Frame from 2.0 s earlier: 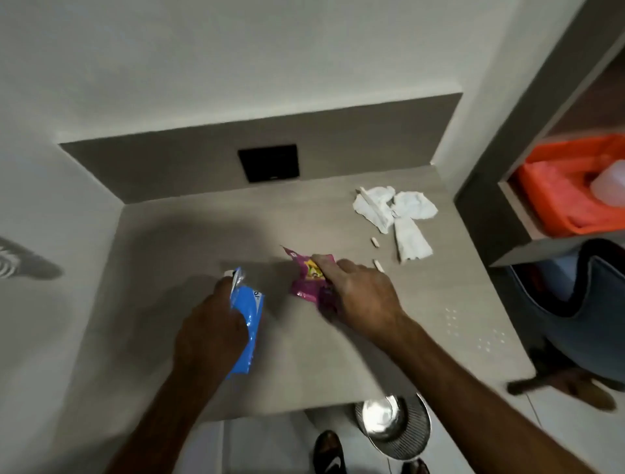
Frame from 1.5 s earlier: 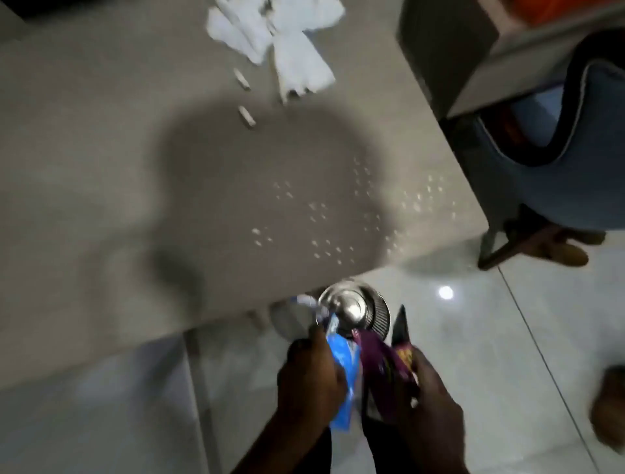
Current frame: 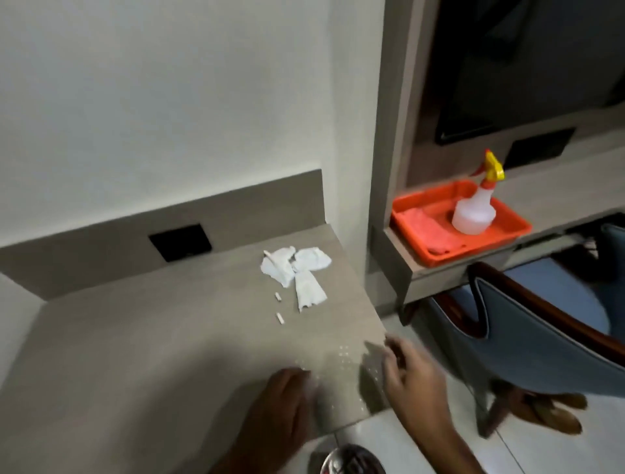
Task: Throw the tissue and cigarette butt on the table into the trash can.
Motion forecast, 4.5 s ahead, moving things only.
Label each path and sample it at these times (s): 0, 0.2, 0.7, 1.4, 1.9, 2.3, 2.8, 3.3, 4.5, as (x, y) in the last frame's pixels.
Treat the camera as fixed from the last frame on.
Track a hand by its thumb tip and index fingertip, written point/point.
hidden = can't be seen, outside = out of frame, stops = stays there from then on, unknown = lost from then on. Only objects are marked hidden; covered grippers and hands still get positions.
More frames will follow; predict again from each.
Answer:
crumpled white tissues: (293, 263) (293, 263) (308, 266) outside outside outside stops
folded white tissue: (309, 290) (309, 290) (327, 302) outside outside outside stops
left hand: (304, 393)/(309, 376) (262, 322)/(274, 311) (293, 269)/(305, 265) outside outside outside/(369, 452) (279, 328)/(288, 313) (254, 312)/(257, 317) outside
right hand: (384, 354)/(383, 340) (314, 299)/(309, 279) (322, 306)/(323, 305) outside outside outside (335, 366)/(337, 360) (280, 352)/(280, 351) outside

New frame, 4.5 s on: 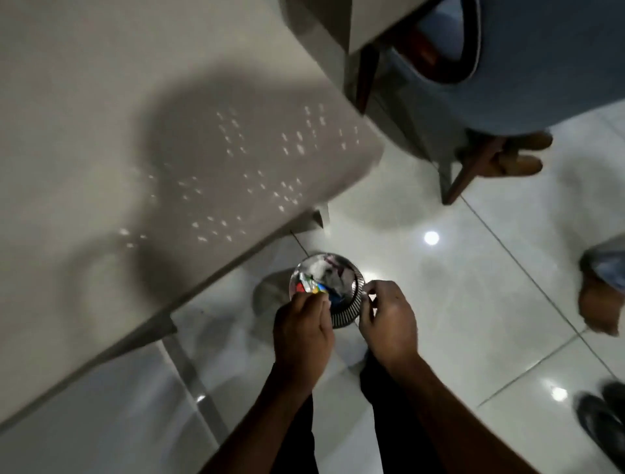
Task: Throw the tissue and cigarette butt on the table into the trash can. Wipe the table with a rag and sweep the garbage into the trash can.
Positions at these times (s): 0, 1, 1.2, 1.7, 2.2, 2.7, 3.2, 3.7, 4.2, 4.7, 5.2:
coral pink rag: outside outside outside outside outside (411, 215) (383, 286) (395, 318) (450, 93) (316, 258) (159, 90)
metal mesh trash can: (327, 288) (327, 288) (327, 288) (327, 288) (327, 288) (327, 288) (324, 291) (328, 289) (300, 312) (281, 357) (263, 346)
left hand: (323, 303)/(325, 300) (345, 49)/(328, 6) outside outside outside (363, 36)/outside (318, 320)/(296, 329) (315, 322)/(321, 312) (255, 355)/(277, 346) (237, 337)/(273, 352) (196, 367)/(222, 358)
right hand: (367, 299)/(366, 294) (461, 150)/(464, 124) outside outside outside (419, 214)/(420, 212) (388, 290)/(386, 279) (391, 306)/(387, 277) (492, 62)/outside (295, 386)/(271, 320) (104, 137)/(99, 112)

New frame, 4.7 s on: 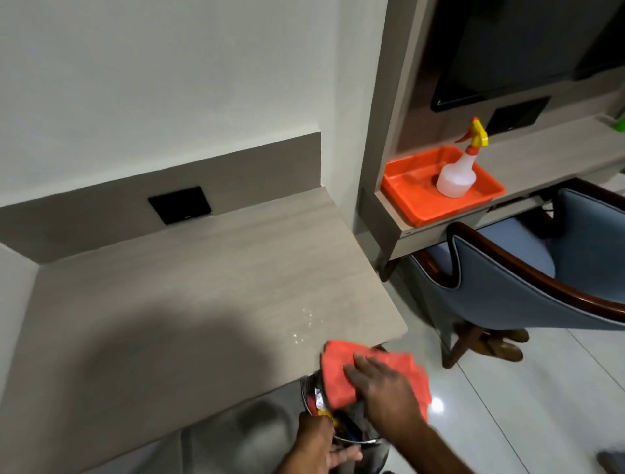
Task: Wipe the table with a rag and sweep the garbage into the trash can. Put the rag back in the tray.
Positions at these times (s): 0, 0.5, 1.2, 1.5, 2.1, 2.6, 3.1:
coral pink rag: (373, 371) (337, 295) (373, 421) (380, 428) (376, 431) (451, 349) (454, 195)
metal mesh trash can: (345, 422) (330, 417) (345, 422) (353, 426) (363, 421) (396, 431) hidden
left hand: (337, 397)/(348, 412) (304, 414)/(314, 415) (330, 443)/(336, 442) (336, 455)/(341, 447) (356, 411)/(356, 430) (463, 359)/(469, 345) (454, 151)/(444, 129)
right hand: (358, 431)/(349, 396) (318, 306)/(314, 294) (376, 431)/(375, 410) (390, 437)/(387, 431) (385, 447)/(388, 421) (399, 409)/(482, 368) (467, 221)/(469, 217)

